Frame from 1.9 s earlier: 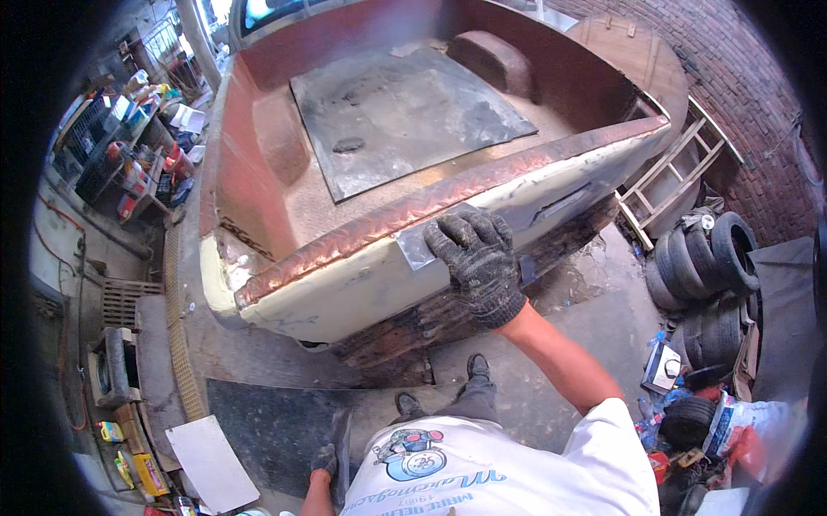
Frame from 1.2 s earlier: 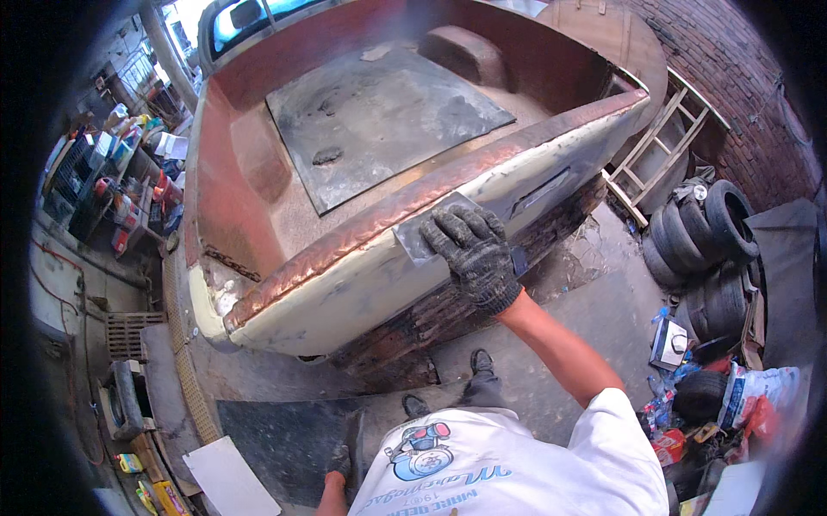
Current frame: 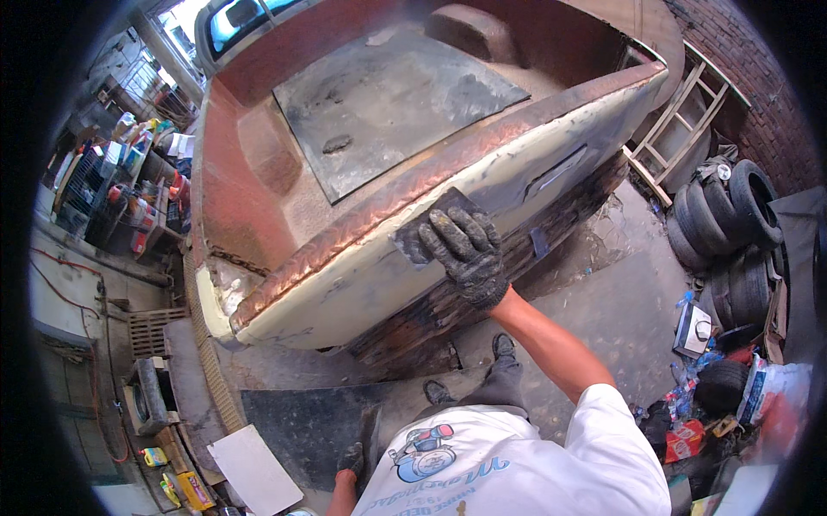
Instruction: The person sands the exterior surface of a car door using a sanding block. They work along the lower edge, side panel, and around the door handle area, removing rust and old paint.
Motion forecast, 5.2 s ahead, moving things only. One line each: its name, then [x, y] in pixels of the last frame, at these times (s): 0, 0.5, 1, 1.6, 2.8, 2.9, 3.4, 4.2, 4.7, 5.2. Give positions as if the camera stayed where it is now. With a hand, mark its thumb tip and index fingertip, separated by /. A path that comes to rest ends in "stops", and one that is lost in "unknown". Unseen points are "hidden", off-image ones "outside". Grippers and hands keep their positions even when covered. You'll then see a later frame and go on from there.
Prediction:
small shiny metal putty spreader: [434, 227] [470, 212] [475, 213] [416, 253] [422, 350] [439, 338] [523, 294] [492, 306] [500, 312] [516, 307]
long flexible steel blade: [368, 439] [358, 443] [367, 435] [354, 447] [415, 386] [429, 385] [458, 332] [460, 353] [468, 360] [483, 358]
left hand: [359, 443]/[359, 451] [348, 448]/[345, 452] [358, 442]/[358, 448] [342, 452]/[344, 457] [416, 373]/[434, 369] [434, 365]/[454, 361] [460, 345]/[481, 338] [468, 331]/[490, 328] [474, 330]/[498, 330] [497, 338]/[519, 344]
right hand: [445, 257]/[424, 234] [484, 232]/[464, 213] [487, 234]/[473, 211] [429, 274]/[412, 255] [435, 383]/[418, 357] [451, 373]/[436, 348] [541, 315]/[525, 296] [511, 308]/[511, 307] [517, 311]/[514, 307] [529, 336]/[519, 319]

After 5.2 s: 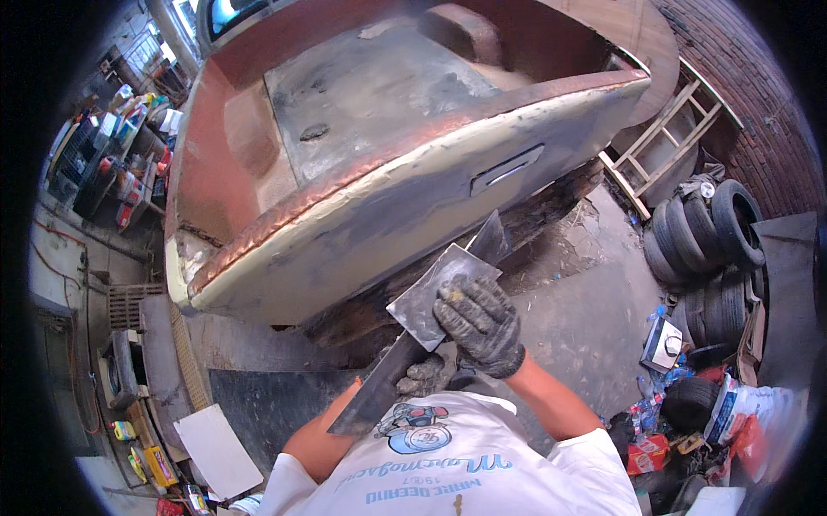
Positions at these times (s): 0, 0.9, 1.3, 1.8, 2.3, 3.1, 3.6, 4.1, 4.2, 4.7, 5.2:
small shiny metal putty spreader: [442, 295] [435, 209] [431, 208] [430, 218] [424, 232] [436, 245] [431, 244] [432, 249] [436, 252] [423, 251] [412, 257]
long flexible steel blade: [413, 346] [364, 190] [353, 197] [360, 202] [355, 211] [363, 215] [361, 215] [363, 213] [366, 218] [349, 221] [339, 225]
left hand: [429, 327]/[452, 336] [302, 221]/[314, 197] [284, 236]/[303, 201] [299, 251]/[315, 219] [291, 262]/[308, 228] [313, 270]/[324, 231] [310, 266]/[321, 225] [315, 269]/[328, 233] [318, 274]/[333, 239] [303, 272]/[321, 237] [297, 280]/[308, 243]
right hand: [456, 327]/[441, 306] [425, 169]/[422, 153] [419, 166]/[417, 157] [431, 176]/[421, 167] [430, 188]/[408, 168] [441, 200]/[416, 175] [442, 195]/[415, 172] [446, 215]/[420, 180] [451, 222]/[424, 185] [437, 211]/[407, 182] [428, 219]/[391, 186]

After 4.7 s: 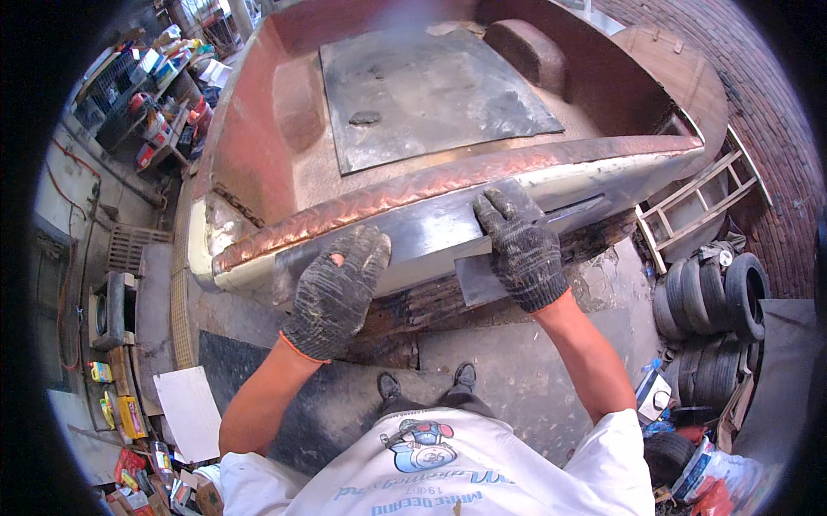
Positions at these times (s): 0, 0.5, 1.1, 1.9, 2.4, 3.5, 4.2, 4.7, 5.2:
small shiny metal putty spreader: [482, 279] [471, 283] [474, 287] [455, 296] [487, 288] [473, 287] [461, 293] [465, 271] [481, 291]
long flexible steel blade: [416, 232] [406, 235] [403, 244] [391, 248] [413, 243] [421, 247] [419, 252] [416, 240] [435, 247]
left hand: [356, 276]/[385, 243] [347, 282]/[369, 246] [345, 290]/[372, 253] [340, 297]/[361, 261] [362, 288]/[386, 247] [369, 292]/[396, 261] [380, 297]/[404, 277] [383, 281]/[406, 253] [386, 306]/[418, 271]
right hand: [503, 242]/[481, 206] [494, 248]/[467, 207] [497, 254]/[469, 211] [475, 262]/[447, 221] [504, 257]/[484, 213] [496, 259]/[475, 221] [483, 270]/[470, 241] [488, 250]/[474, 223] [499, 260]/[489, 225]

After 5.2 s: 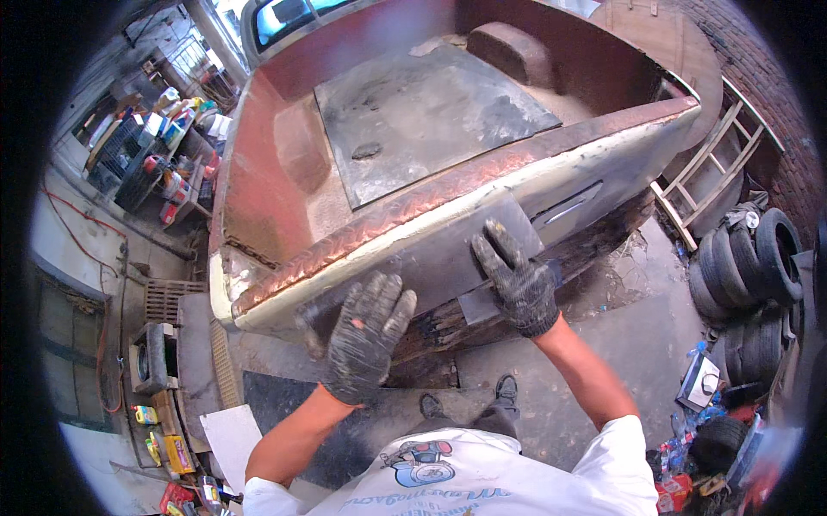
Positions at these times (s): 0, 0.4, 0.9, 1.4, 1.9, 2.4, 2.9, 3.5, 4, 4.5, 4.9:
small shiny metal putty spreader: [481, 304] [478, 291] [473, 304] [459, 294] [494, 356] [547, 374] [444, 351] [422, 332] [423, 303] [477, 274] [440, 334]
long flexible steel blade: [426, 268] [414, 251] [419, 265] [412, 267] [411, 311] [259, 335] [303, 340] [337, 310] [377, 318] [332, 309] [296, 310]
left hand: [388, 330]/[412, 294] [358, 312]/[395, 269] [377, 321]/[404, 286] [386, 316]/[405, 288] [368, 367]/[391, 337] [287, 371]/[270, 353] [363, 378]/[356, 378] [382, 378]/[379, 375] [391, 393]/[393, 382] [364, 367]/[357, 357] [348, 361]/[336, 338]
right hand: [498, 271]/[476, 238] [493, 256]/[464, 219] [489, 268]/[466, 235] [483, 272]/[462, 246] [523, 321]/[516, 295] [544, 375]/[545, 365] [450, 348]/[456, 344] [427, 329]/[442, 323] [430, 302]/[443, 294] [488, 272]/[501, 267] [446, 335]/[457, 326]

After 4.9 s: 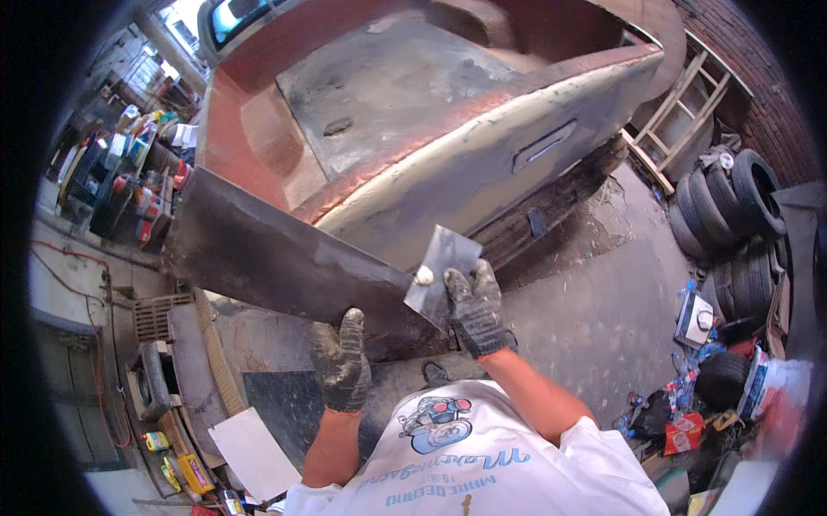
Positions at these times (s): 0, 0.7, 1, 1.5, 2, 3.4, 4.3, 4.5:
small shiny metal putty spreader: [442, 277] [509, 266] [527, 345] [653, 228] [626, 246] [646, 377] [645, 376] [640, 383]
long flexible steel blade: [295, 271] [490, 309] [626, 338] [668, 344] [730, 357] [554, 211] stops
small blue-gray putty spreader: [536, 222] [536, 222] [536, 222] [536, 222] hidden hidden [500, 238] [497, 237]
left hand: [355, 315]/[338, 296] [433, 338]/[428, 314] [479, 356]/[466, 328] [532, 338]/[525, 318] [605, 334]/[622, 341] [521, 224]/[507, 223] [506, 242]/[487, 238] [507, 242]/[492, 239]
right hand: [449, 277]/[457, 268] [514, 280]/[516, 263] [532, 338]/[521, 326] [663, 228]/[654, 214] [640, 243]/[640, 231] [649, 366]/[648, 368] [650, 362]/[649, 364] [643, 373]/[642, 373]

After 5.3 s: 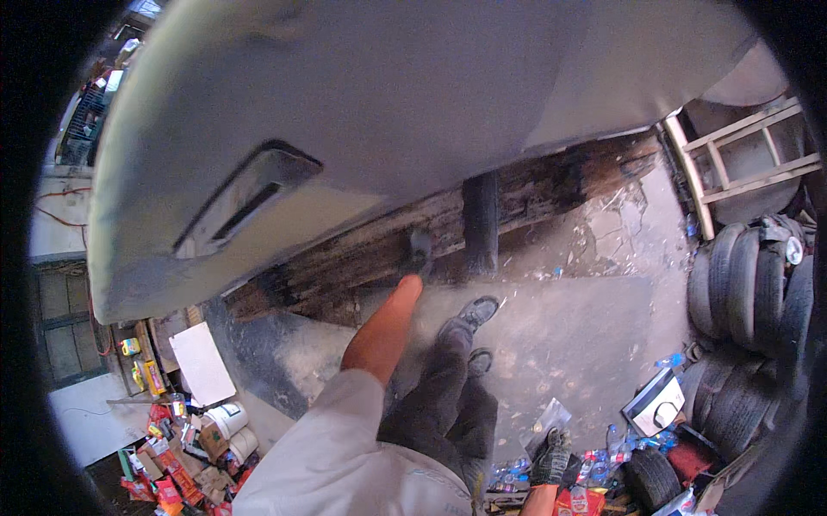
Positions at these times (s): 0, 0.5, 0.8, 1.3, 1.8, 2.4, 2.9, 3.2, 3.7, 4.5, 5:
small shiny metal putty spreader: [548, 426] [479, 369] [373, 381] [160, 404] [145, 389] [157, 341] [112, 330] [136, 316] [146, 312] [129, 308] [128, 305]
small blue-gray putty spreader: [420, 241] [413, 411] [291, 436] [164, 404] [131, 382] [125, 340] [144, 356] [144, 360] stops
left hand: [434, 256]/[422, 246] [409, 411]/[410, 384] [282, 412]/[298, 398] [159, 373]/[166, 362] [126, 352]/[132, 336] [134, 334]/[135, 315] [155, 346]/[163, 337] stops
right hand: [554, 429]/[554, 425] [499, 375]/[500, 358] [383, 393]/[387, 366] [169, 422]/[160, 404] [158, 402]/[139, 390] [157, 349]/[159, 332] [128, 359]/[103, 336] [147, 333]/[130, 316] [157, 327]/[139, 309] [139, 332]/[125, 308] [138, 334]/[125, 305]

